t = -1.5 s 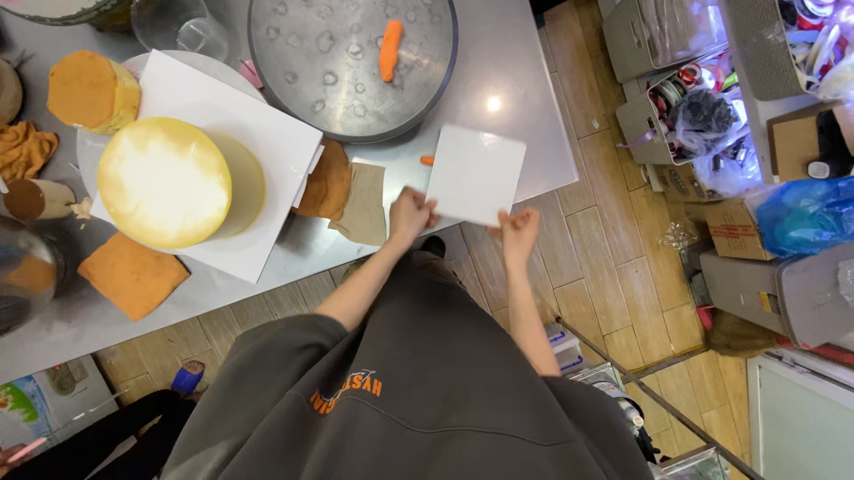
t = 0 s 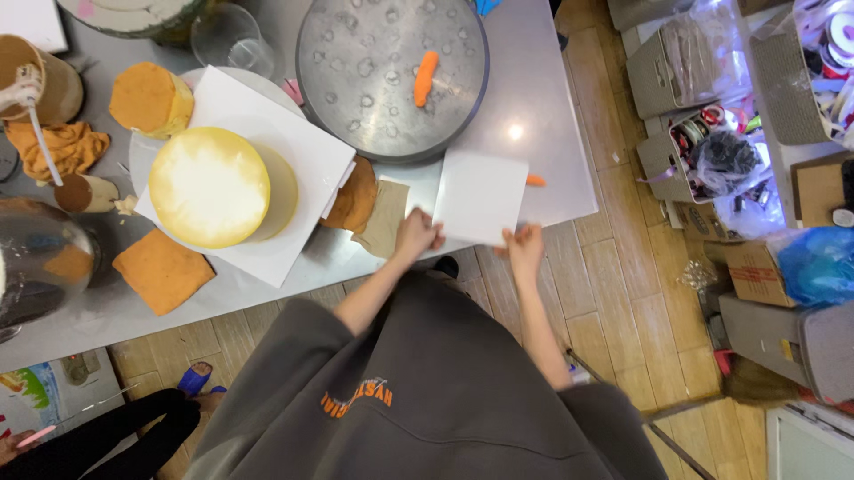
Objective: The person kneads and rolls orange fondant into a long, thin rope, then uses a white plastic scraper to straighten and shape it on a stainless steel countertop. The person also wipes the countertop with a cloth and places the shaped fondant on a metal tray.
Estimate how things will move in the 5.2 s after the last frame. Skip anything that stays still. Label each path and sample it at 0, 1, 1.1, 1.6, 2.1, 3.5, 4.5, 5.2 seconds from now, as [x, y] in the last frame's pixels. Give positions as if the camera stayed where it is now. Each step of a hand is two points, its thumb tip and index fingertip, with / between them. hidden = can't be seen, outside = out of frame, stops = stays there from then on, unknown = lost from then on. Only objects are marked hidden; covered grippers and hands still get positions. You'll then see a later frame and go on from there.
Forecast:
white square scraper board with silver back: [480, 197] [515, 200] [504, 197] [464, 204] [490, 228] [554, 241] [500, 242] [584, 212]
long orange fondant rope: [534, 180] [534, 180] [534, 180] [534, 180] [563, 197] [597, 268] [527, 151] [487, 172]
left hand: [442, 219]/[431, 217] [470, 222]/[460, 221] [463, 221]/[452, 221] [420, 231]/[414, 235] [438, 169]/[499, 166] [528, 279]/[558, 242] [499, 175]/[509, 154] [488, 208]/[484, 162]
right hand: [506, 221]/[523, 224] [538, 237]/[551, 241] [531, 235]/[543, 239] [499, 238]/[512, 238] [528, 261]/[542, 259] [608, 249]/[611, 247] [543, 268]/[544, 260] [587, 260]/[587, 253]

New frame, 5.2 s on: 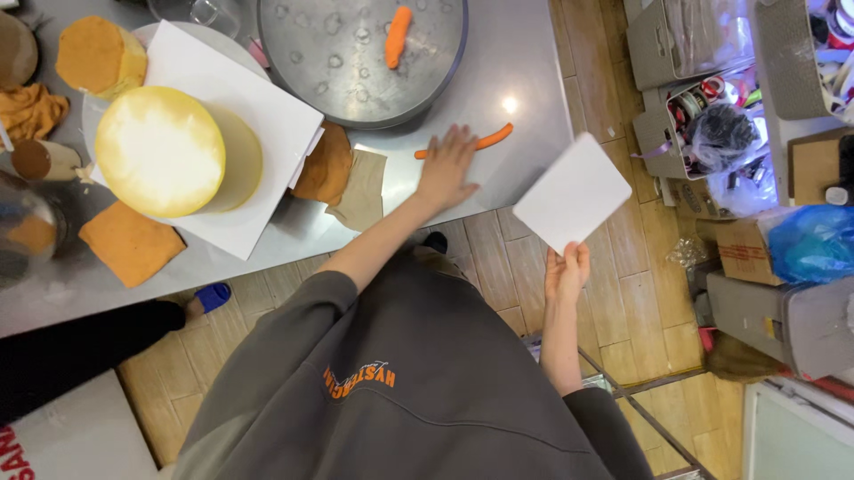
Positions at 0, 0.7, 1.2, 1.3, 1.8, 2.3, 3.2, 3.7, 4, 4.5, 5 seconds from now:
white square scraper board with silver back: [572, 193] [530, 181] [482, 139] [490, 161] [500, 191] [486, 132] [497, 188] [489, 179] [515, 159] [483, 202] [484, 163]
long orange fondant rope: [470, 144] [454, 134] [419, 143] [427, 176] stops
left hand: [474, 186]/[470, 137] [443, 172]/[425, 128] [432, 186]/[415, 145] [428, 191]/[408, 152] [427, 238]/[420, 204] [420, 257]/[429, 216] [420, 252]/[427, 212] [422, 261]/[424, 215] [423, 261]/[426, 217] [405, 249]/[401, 227] [402, 257]/[401, 238]
right hand: [573, 242]/[573, 235] [565, 213]/[566, 203] [526, 151]/[533, 138] [533, 171]/[542, 158] [522, 218]/[533, 213] [502, 162]/[501, 163] [511, 211]/[511, 209] [506, 202]/[506, 201] [531, 195]/[526, 192] [508, 225]/[505, 223] [504, 186]/[502, 186]

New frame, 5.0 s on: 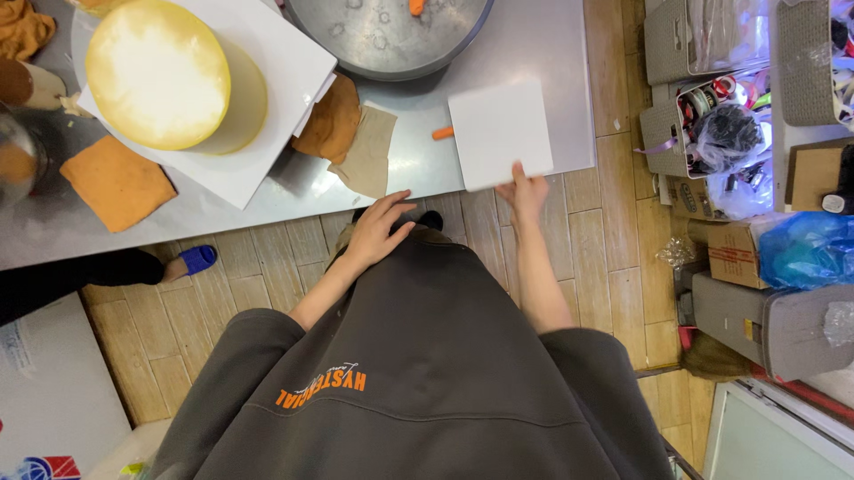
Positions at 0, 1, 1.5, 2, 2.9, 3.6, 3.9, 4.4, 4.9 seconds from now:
white square scraper board with silver back: [500, 135] [512, 129] [594, 165] [501, 146] stops
long orange fondant rope: [446, 132] [446, 132] [484, 82] [481, 67] [503, 81] [537, 86] [532, 94] [522, 92] [521, 75]
left hand: [409, 225]/[410, 205] [428, 178]/[425, 150] [442, 115]/[444, 89] [439, 128]/[434, 115] [471, 141]/[467, 117] [466, 149]/[470, 132] [481, 152]/[468, 131] [472, 152]/[466, 134] [474, 142]/[473, 123]
right hand: [518, 161]/[515, 162] [543, 161]/[534, 164] [599, 202]/[594, 198] [533, 187]/[529, 205] [513, 141]/[524, 126] [527, 150]/[537, 136] [510, 157]/[525, 131] [509, 157]/[512, 140] [494, 152]/[508, 123]

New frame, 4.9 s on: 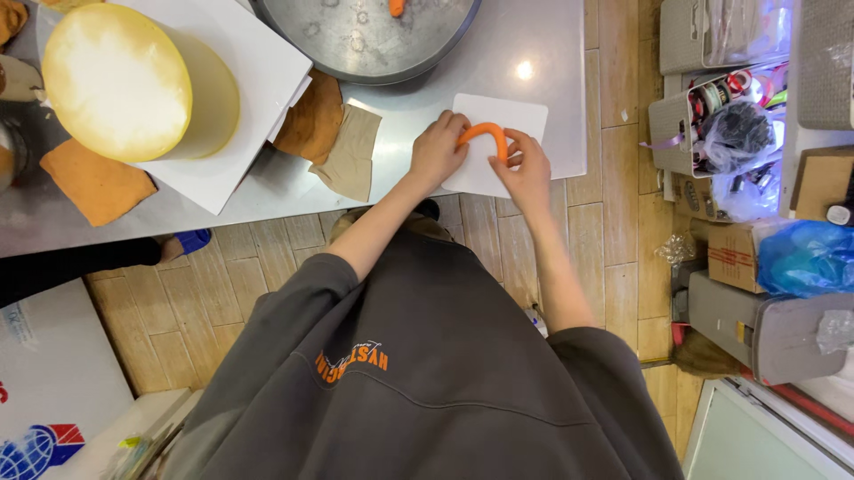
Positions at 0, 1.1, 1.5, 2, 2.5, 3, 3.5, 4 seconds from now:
white square scraper board with silver back: [492, 147] [515, 142] [513, 133] stops
long orange fondant rope: [487, 128] [399, 166] [497, 163] [519, 125] stops
left hand: [467, 146]/[466, 126] [429, 165]/[433, 143] [491, 151]/[489, 135] [498, 132]/[496, 108] [500, 128]/[498, 102] [491, 125]/[503, 106] [485, 119]/[506, 115] [490, 123]/[493, 124]
right hand: [487, 159]/[503, 129] [485, 200]/[482, 179] [504, 185]/[506, 164] [526, 150]/[542, 134] [523, 147]/[544, 127] [529, 141]/[541, 127] [541, 157]/[542, 130] [534, 151]/[533, 139]

